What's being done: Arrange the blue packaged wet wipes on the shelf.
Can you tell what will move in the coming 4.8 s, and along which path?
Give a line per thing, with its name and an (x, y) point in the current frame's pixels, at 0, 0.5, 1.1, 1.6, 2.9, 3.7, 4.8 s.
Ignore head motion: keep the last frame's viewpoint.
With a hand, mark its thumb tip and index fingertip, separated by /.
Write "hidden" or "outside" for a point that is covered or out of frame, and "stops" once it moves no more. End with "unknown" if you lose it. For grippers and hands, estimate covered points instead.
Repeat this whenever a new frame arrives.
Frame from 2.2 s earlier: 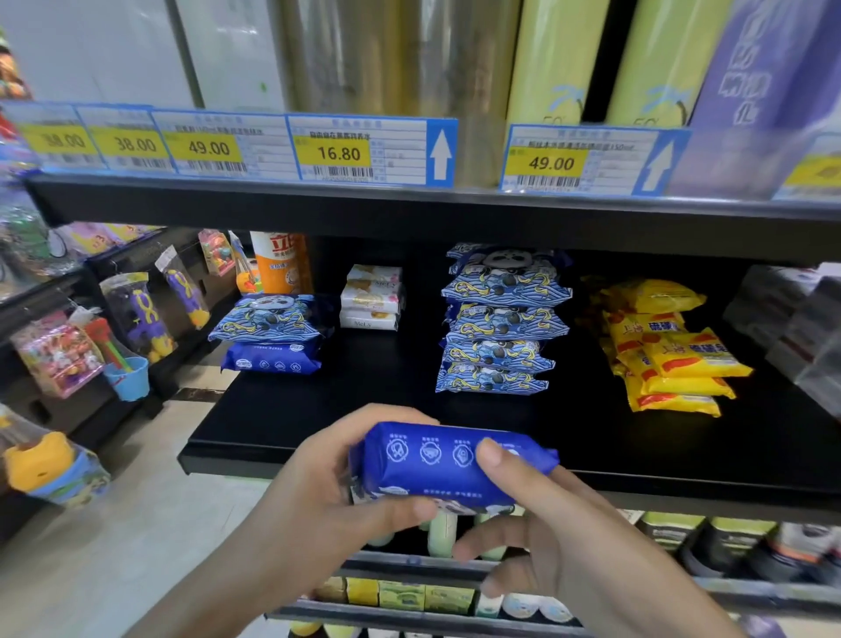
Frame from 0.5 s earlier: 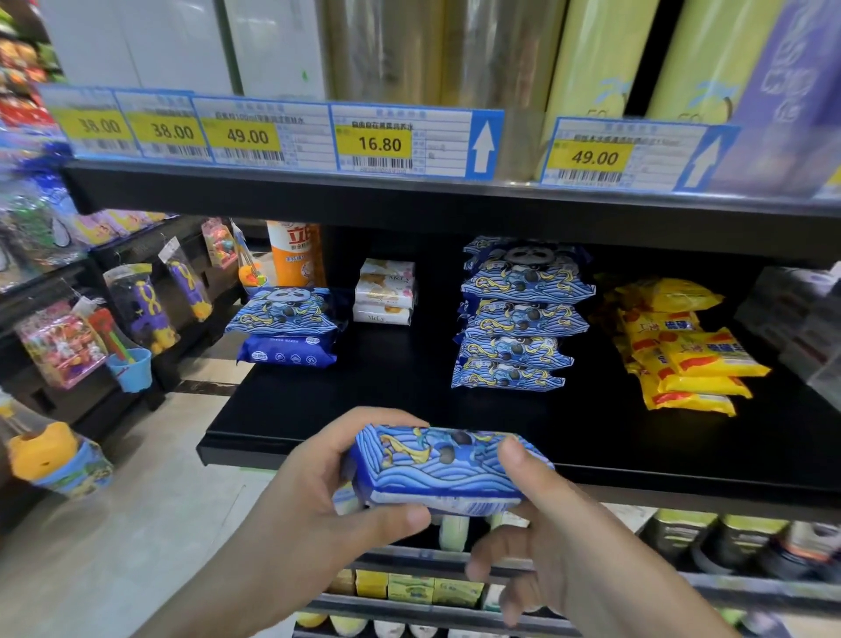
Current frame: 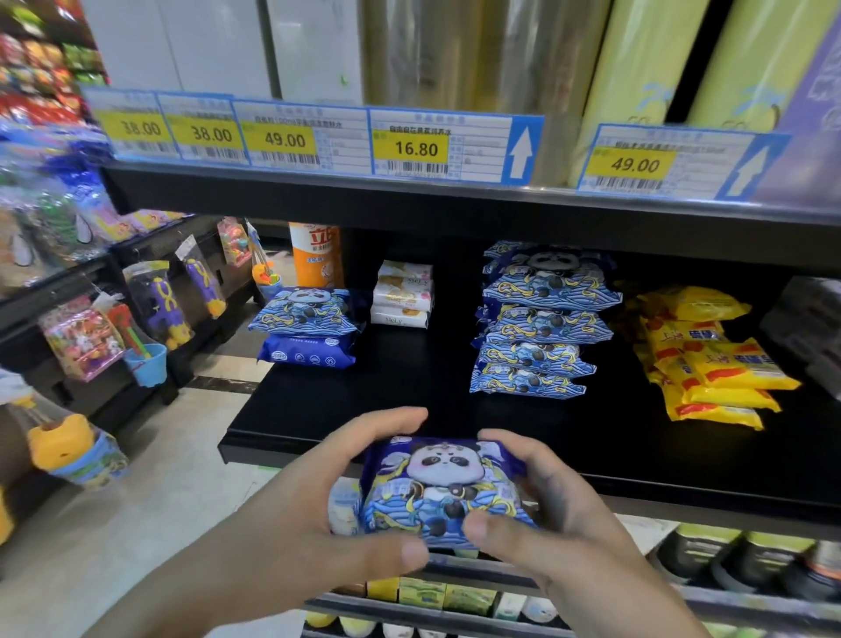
blue panda wet wipes pack: (443, 489) (351, 425) (313, 284) (318, 283) (307, 282) stops
blue panda wet wipes pack: (551, 279) (551, 279) (551, 279) (551, 279) (544, 279) (487, 447) (479, 476)
left hand: (427, 559)/(426, 417) (345, 472)/(365, 367) (303, 299)/(322, 262) (306, 289)/(322, 254) (426, 440)/(431, 410) (482, 429)/(478, 425) (455, 517)/(454, 412)
right hand: (467, 554)/(473, 443) (373, 492)/(411, 372) (401, 434)/(403, 405) (402, 440)/(401, 426) (566, 302)/(571, 260) (519, 499)/(515, 439) (499, 502)/(478, 453)

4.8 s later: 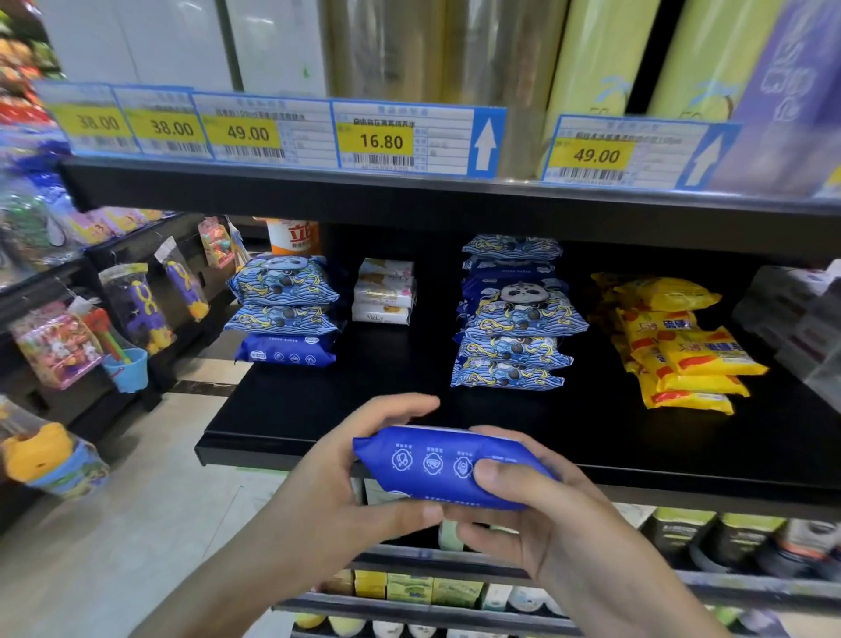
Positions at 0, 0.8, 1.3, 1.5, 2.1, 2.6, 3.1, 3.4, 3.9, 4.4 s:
blue panda wet wipes pack: (453, 467) (437, 487) (422, 456) (433, 460) (443, 474) (348, 430) (283, 378) (285, 379) (277, 380) (277, 380)
left hand: (432, 509)/(430, 405) (435, 497)/(419, 457) (424, 504)/(407, 421) (426, 509)/(413, 426) (438, 533)/(439, 413) (355, 480)/(361, 377) (279, 405)/(293, 358) (281, 402)/(295, 355) (441, 430)/(453, 400) (442, 435)/(452, 410)
right hand: (473, 492)/(455, 445) (452, 563)/(463, 427) (489, 482)/(463, 423) (480, 468)/(441, 455) (468, 509)/(466, 440) (399, 496)/(430, 382) (411, 460)/(411, 422) (414, 455)/(412, 421) (528, 368)/(539, 348) (530, 327)/(529, 283)

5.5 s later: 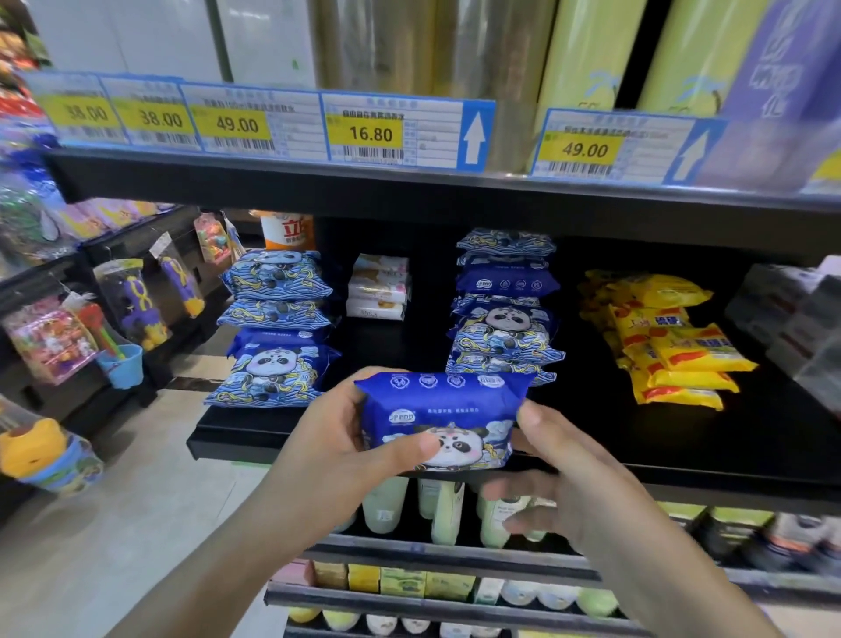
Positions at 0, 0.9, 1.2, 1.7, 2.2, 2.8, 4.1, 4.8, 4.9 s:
blue panda wet wipes pack: (444, 421) (450, 441) (440, 460) (431, 431) (452, 442) (419, 452) (266, 346) stops
left hand: (443, 448)/(426, 394) (387, 382)/(420, 426) (423, 452)/(411, 439) (417, 454)/(409, 402) (430, 482)/(426, 414) (388, 534)/(412, 450) (329, 375)/(342, 328) (423, 426)/(434, 405) (422, 425)/(432, 407)
right hand: (527, 422)/(489, 396) (462, 491)/(488, 377) (443, 515)/(471, 393) (504, 440)/(508, 380) (463, 461)/(433, 463) (420, 508)/(446, 395) (425, 415)/(432, 373) (509, 358)/(516, 314) (511, 359)/(518, 316)

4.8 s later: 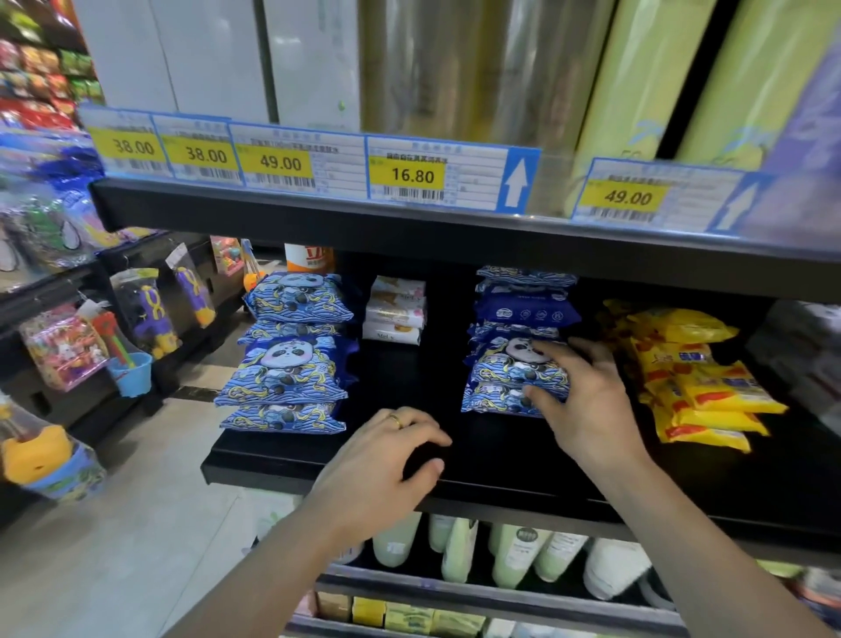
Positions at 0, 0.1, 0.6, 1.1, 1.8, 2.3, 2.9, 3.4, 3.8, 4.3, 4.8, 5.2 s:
blue panda wet wipes pack: (520, 362) (520, 368) (483, 453) (464, 463) (476, 478) (469, 486) (456, 460) (468, 470) (455, 485) (379, 450) (287, 334) (288, 338)
left hand: (441, 460)/(452, 437) (440, 459)/(450, 439) (479, 450)/(486, 440) (453, 482)/(449, 435) (449, 529)/(453, 431) (447, 453)/(455, 463) (447, 475)/(439, 425) (450, 508)/(440, 431) (445, 524)/(449, 425) (380, 493)/(390, 386) (283, 354)/(297, 305) (287, 356)/(300, 301)
right hand: (529, 391)/(537, 345) (531, 392)/(539, 348) (492, 509)/(499, 434) (538, 454)/(531, 418) (502, 499)/(486, 466) (485, 538)/(510, 426) (527, 470)/(507, 432) (486, 473)/(474, 473) (476, 528)/(481, 445) (393, 527)/(426, 395) (412, 475)/(423, 421) (417, 471)/(422, 425)

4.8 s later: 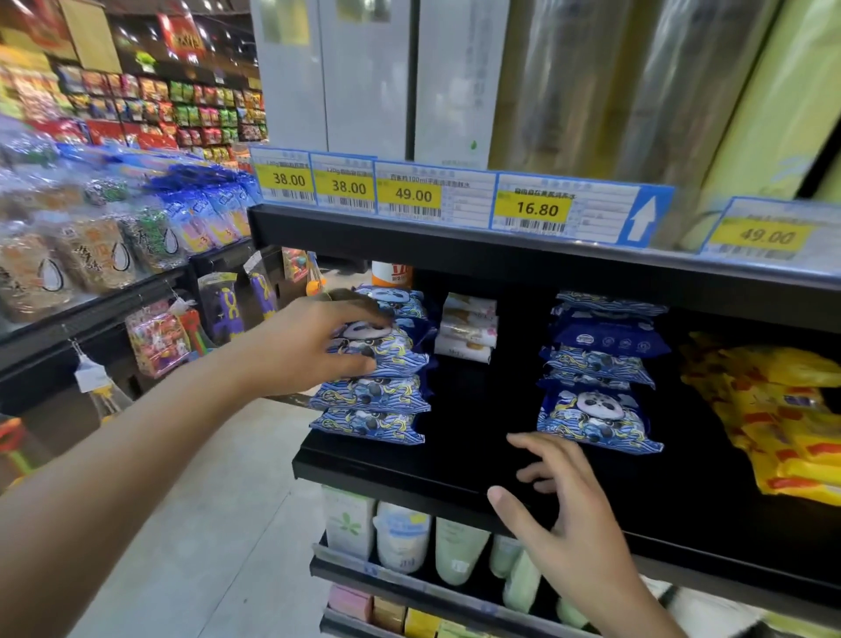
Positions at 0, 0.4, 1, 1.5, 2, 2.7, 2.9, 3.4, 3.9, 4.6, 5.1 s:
blue panda wet wipes pack: (597, 417) (597, 417) (597, 417) (592, 419) (578, 476) (586, 495) (583, 499) (576, 501) (570, 525) (573, 500) (522, 503)
left hand: (375, 365)/(389, 320) (378, 366)/(391, 315) (496, 454)/(514, 411) (519, 485)/(530, 461) (581, 467)/(580, 462) (572, 526)/(561, 452) (562, 535)/(556, 454) (496, 472)/(514, 455) (572, 523)/(566, 502) (558, 538)/(555, 460) (534, 546)/(538, 440)
right hand: (495, 495)/(506, 442) (497, 491)/(505, 446) (598, 444)/(608, 416) (600, 444)/(605, 400) (588, 535)/(603, 459) (648, 484)/(583, 484) (625, 513)/(583, 492) (636, 568)/(647, 458) (607, 597)/(630, 479) (632, 495)/(562, 497) (556, 554)/(560, 453)

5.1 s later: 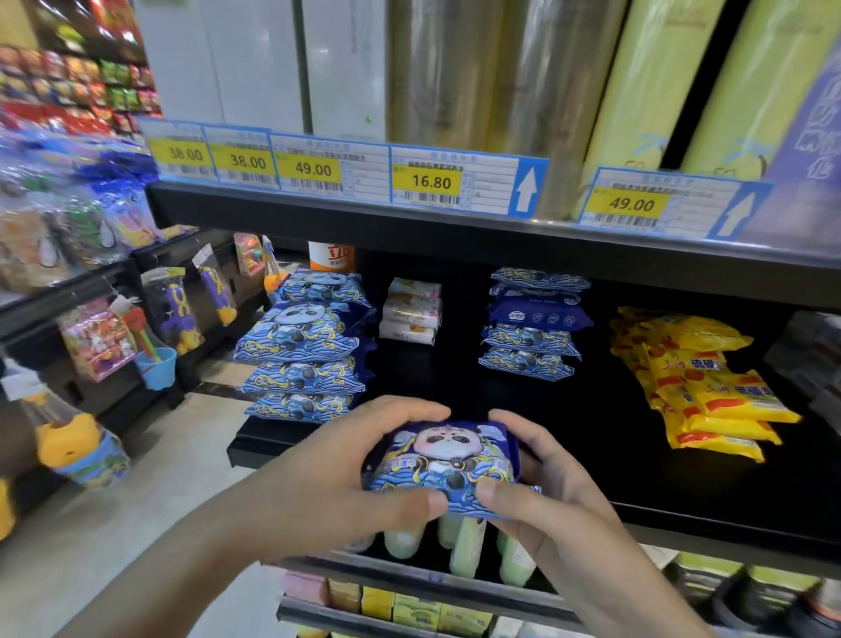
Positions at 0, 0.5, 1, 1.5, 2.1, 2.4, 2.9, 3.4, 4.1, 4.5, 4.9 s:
blue panda wet wipes pack: (442, 467) (354, 355) (337, 271) (345, 270) (340, 270) (326, 267) stops
left hand: (444, 503)/(453, 407) (343, 396)/(357, 298) (323, 284)/(321, 258) (330, 272)/(339, 244) (331, 301)/(351, 265) (417, 385)/(441, 352) (472, 456)/(474, 429) stops
right hand: (465, 509)/(479, 419) (448, 427)/(469, 369) (462, 440)/(470, 397) (466, 436)/(468, 403) (467, 437)/(467, 412) (485, 417)/(486, 402) (549, 331)/(566, 288) (550, 319)/(551, 287) (544, 328)/(548, 299) (542, 328)/(552, 293) (542, 279)/(557, 287)

